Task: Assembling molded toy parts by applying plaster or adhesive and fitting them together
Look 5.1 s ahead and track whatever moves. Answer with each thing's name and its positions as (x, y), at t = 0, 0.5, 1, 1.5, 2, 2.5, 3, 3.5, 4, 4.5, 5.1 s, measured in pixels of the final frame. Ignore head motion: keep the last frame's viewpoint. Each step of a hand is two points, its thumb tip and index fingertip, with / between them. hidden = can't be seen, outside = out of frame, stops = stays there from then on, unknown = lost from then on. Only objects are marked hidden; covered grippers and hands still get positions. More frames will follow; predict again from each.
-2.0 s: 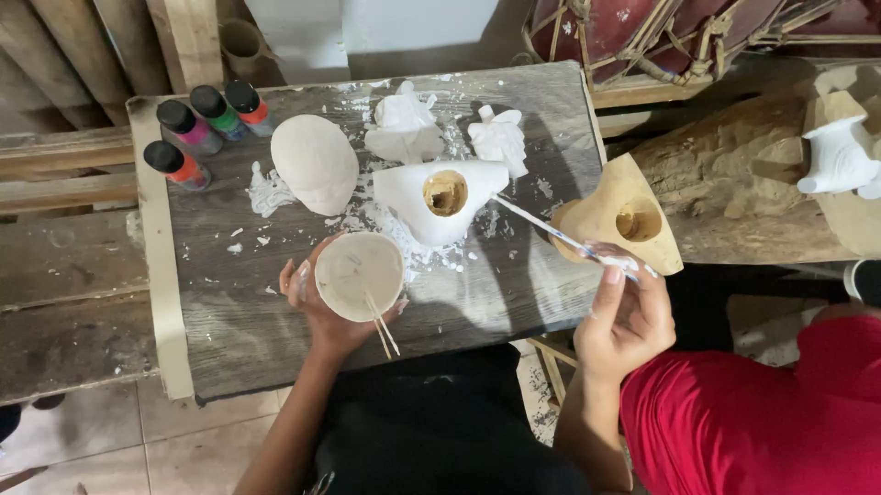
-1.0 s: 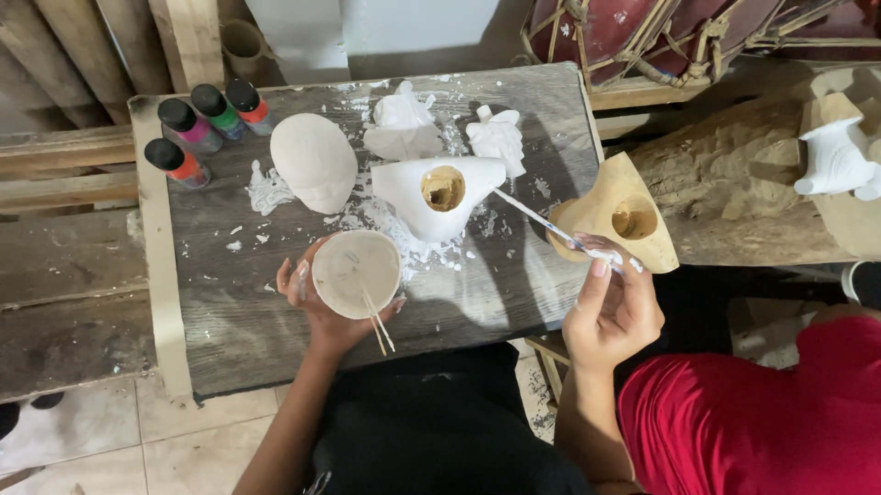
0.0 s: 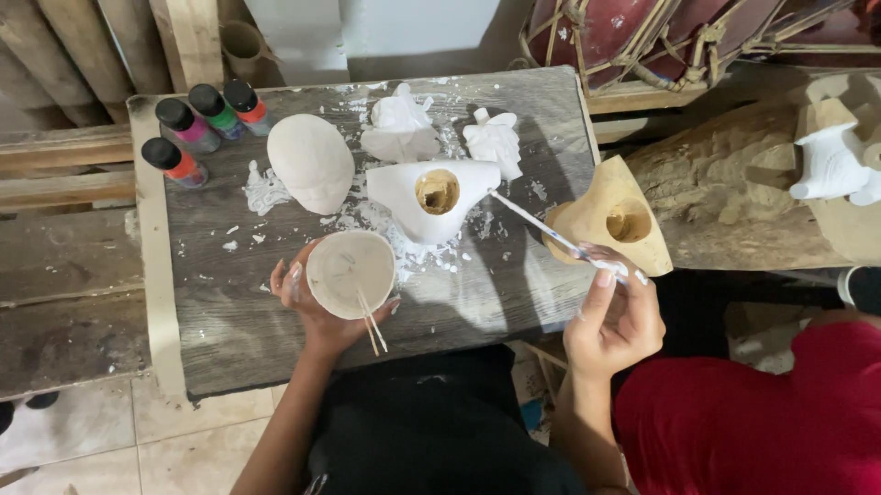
white plastic cup: (351, 274) (352, 274) (352, 274) (352, 273) (352, 273) (352, 273) (356, 278) (380, 297) (373, 285) (338, 258) (344, 261)
plaster-coated blue paintbrush: (555, 234) (557, 239) (558, 235) (558, 229) (554, 224) (549, 218) (567, 231) (406, 296) (417, 280) (509, 187) (503, 167)
left hand: (396, 300)/(301, 274) (396, 300)/(304, 273) (396, 297)/(303, 273) (396, 300)/(303, 273) (395, 298)/(307, 271) (394, 298)/(307, 271) (390, 310)/(337, 261) (384, 317)/(310, 279) (386, 295)/(300, 261) (379, 283)/(263, 253) (372, 294)/(310, 241)
right hand: (606, 269)/(601, 265) (601, 269)/(594, 266) (598, 263)/(593, 260) (599, 261)/(593, 261) (595, 250)/(589, 247) (595, 246)/(588, 246) (626, 268)/(617, 254) (419, 312)/(400, 301) (438, 283)/(417, 285) (576, 191)/(570, 184) (551, 168)/(546, 169)

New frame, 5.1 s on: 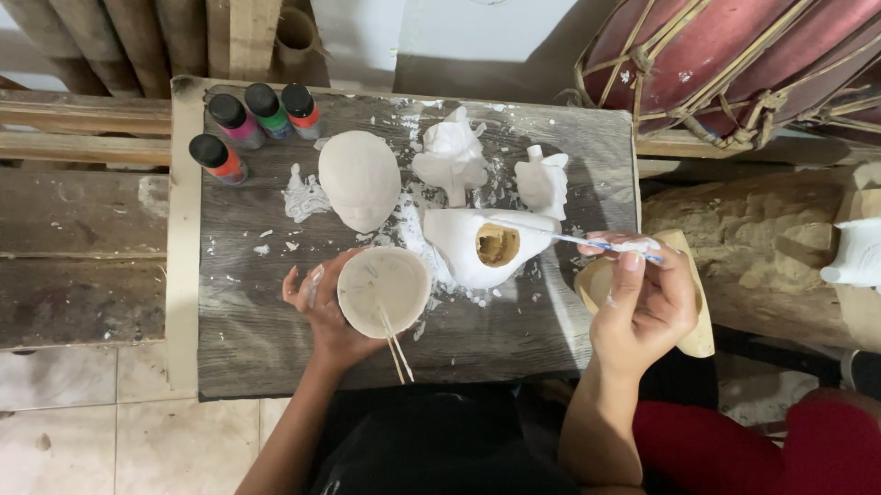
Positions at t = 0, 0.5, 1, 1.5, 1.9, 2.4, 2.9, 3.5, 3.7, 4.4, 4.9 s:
plaster-coated blue paintbrush: (578, 241) (563, 251) (583, 245) (557, 249) (552, 223) (531, 262) (540, 225) (534, 238) (526, 248) (555, 272) (570, 250)
left hand: (406, 329)/(352, 267) (410, 324)/(367, 264) (411, 321)/(368, 266) (410, 324)/(366, 267) (412, 323)/(369, 267) (414, 319)/(369, 266) (409, 328)/(364, 268) (417, 327)/(323, 275) (414, 327)/(338, 266) (414, 336)/(361, 265) (418, 343)/(354, 269)
right hand: (632, 255)/(624, 252) (629, 270)/(621, 265) (648, 264)/(638, 259) (614, 262)/(603, 257) (613, 238)/(605, 234) (587, 271)/(577, 265) (589, 233)/(578, 229) (580, 249)/(571, 245) (570, 258)/(561, 252) (606, 290)/(594, 280) (624, 271)/(612, 263)

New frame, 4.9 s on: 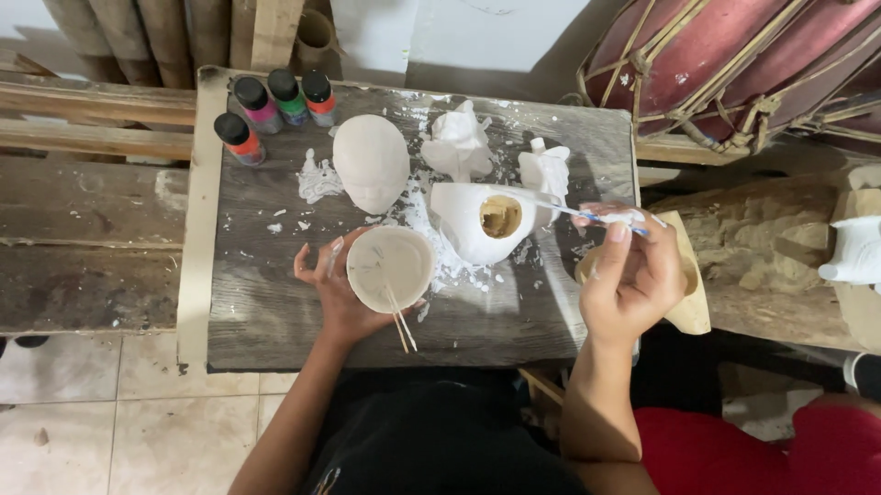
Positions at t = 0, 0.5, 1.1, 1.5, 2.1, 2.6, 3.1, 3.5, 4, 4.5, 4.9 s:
white plastic cup: (390, 268) (389, 269) (388, 267) (390, 267) (390, 271) (390, 271) (416, 324) (423, 355) (403, 302) (403, 281) (402, 280)
plaster-coated blue paintbrush: (571, 210) (561, 251) (571, 227) (600, 227) (618, 271) (603, 300) (493, 375) (450, 366) (540, 323) (539, 312) (511, 320)
left hand: (425, 312)/(367, 236) (417, 312)/(373, 243) (416, 302)/(370, 244) (416, 310)/(365, 245) (423, 309)/(360, 248) (418, 311)/(355, 253) (430, 342)/(366, 345) (446, 359)/(369, 394) (428, 337)/(344, 298) (425, 332)/(364, 262) (421, 329)/(331, 270)
right hand: (622, 227)/(611, 222) (608, 261)/(598, 259) (620, 239)/(609, 234) (642, 240)/(627, 232) (679, 293)/(667, 285) (667, 329)/(658, 319) (505, 396)/(491, 379) (450, 374)/(444, 369) (601, 340)/(593, 334) (585, 337)/(578, 332) (549, 344)/(540, 338)

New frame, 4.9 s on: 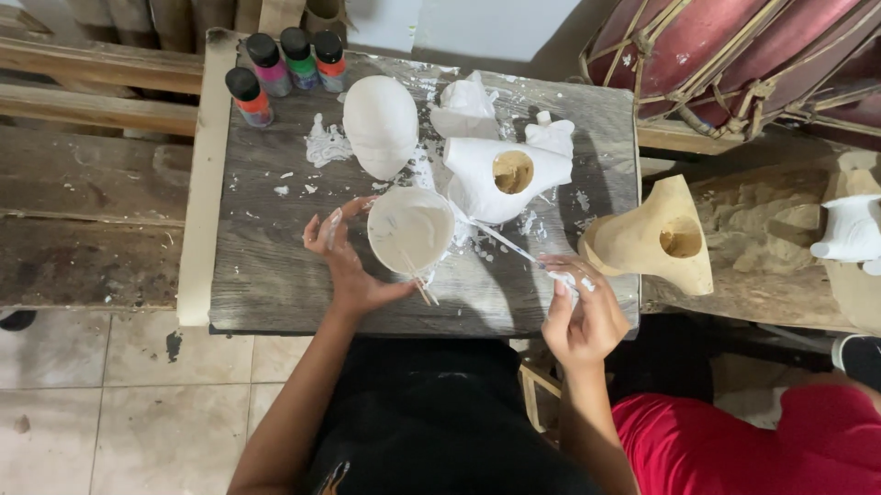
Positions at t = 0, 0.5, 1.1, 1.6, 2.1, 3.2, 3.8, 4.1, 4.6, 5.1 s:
plaster-coated blue paintbrush: (523, 254) (530, 231) (533, 242) (523, 243) (533, 233) (545, 244) (574, 236) (543, 251) (569, 242) (561, 212)
left hand: (428, 281)/(341, 214) (427, 279)/(338, 209) (423, 277)/(337, 208) (425, 278)/(338, 208) (426, 281)/(339, 210) (428, 279)/(342, 213) (432, 271)/(376, 213) (432, 268)/(362, 217) stops
right hand: (561, 274)/(551, 272) (563, 262)/(555, 255) (566, 271)/(561, 267) (559, 265)/(551, 263) (562, 256)/(557, 254) (578, 272)/(574, 263) (610, 251)/(599, 245) (583, 264)/(570, 262) (613, 262)/(600, 256) (605, 233)/(594, 225)

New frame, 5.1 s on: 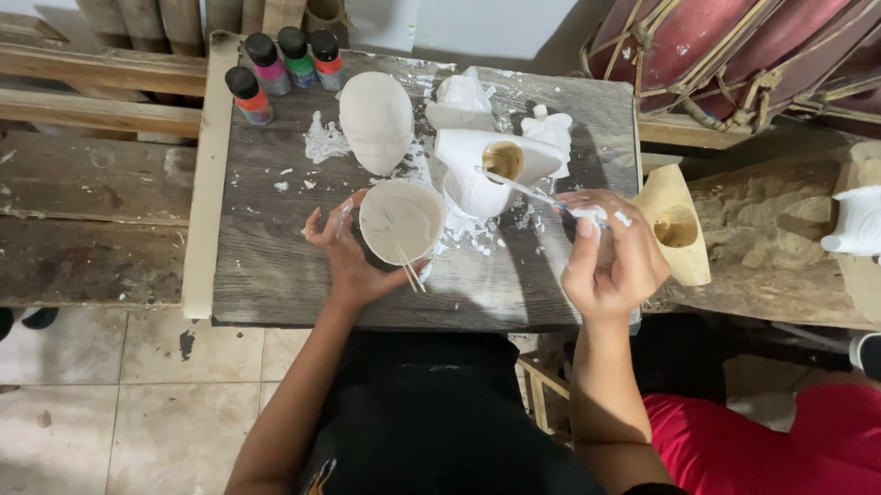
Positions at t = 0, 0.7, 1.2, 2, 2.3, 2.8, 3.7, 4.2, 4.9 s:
white plastic cup: (401, 223) (403, 221) (402, 222) (398, 222) (397, 222) (399, 222) (398, 226) (432, 252) (440, 252)
plaster-coated blue paintbrush: (544, 198) (549, 223) (567, 228) (598, 219) (575, 229) (601, 218) (606, 218) (495, 268) (532, 253)
left hand: (429, 262)/(349, 206) (429, 262)/(347, 205) (427, 263)/(367, 207) (429, 262)/(368, 208) (426, 262)/(369, 209) (428, 259)/(369, 209) (428, 265)/(364, 212) (448, 280)/(385, 251) (458, 280)/(381, 245)
right hand: (586, 217)/(577, 210) (581, 235)/(569, 228) (607, 239)/(596, 236) (641, 237)/(629, 232) (608, 236)/(598, 236) (641, 234)/(632, 231) (646, 241)/(632, 234) (511, 279)/(496, 271) (564, 259)/(555, 256)

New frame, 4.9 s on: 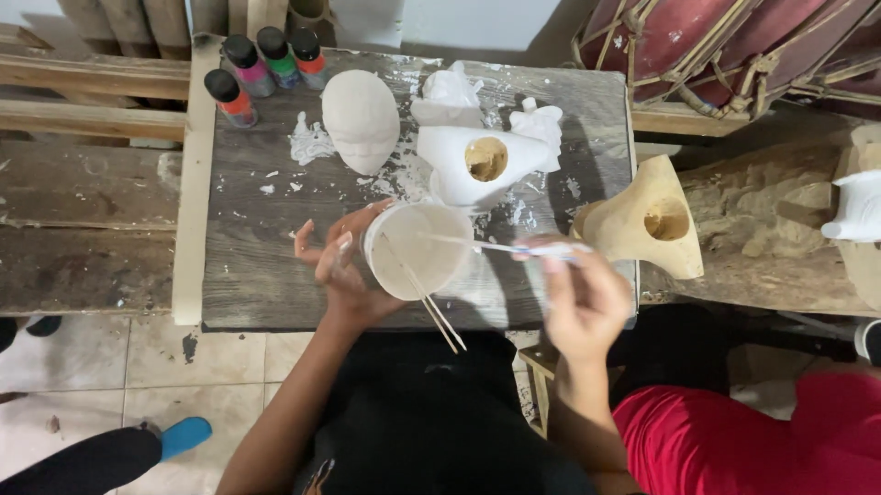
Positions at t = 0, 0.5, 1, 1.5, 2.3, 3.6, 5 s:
white plastic cup: (417, 250) (397, 233) (389, 228) (390, 229) (390, 229) (391, 230) (383, 216)
plaster-coated blue paintbrush: (509, 249) (591, 232) (568, 235) (579, 224) (561, 236) (592, 214) (392, 244)
left hand: (439, 279)/(354, 246) (420, 265)/(352, 221) (415, 266)/(354, 213) (419, 272)/(353, 214) (418, 270)/(340, 224) (422, 271)/(341, 219) (334, 255)/(275, 186)
right hand: (541, 254)/(533, 251) (654, 261)/(649, 254) (620, 258)/(615, 250) (632, 246)/(622, 243) (606, 252)/(595, 249) (645, 238)/(635, 232) (475, 150)/(485, 153)

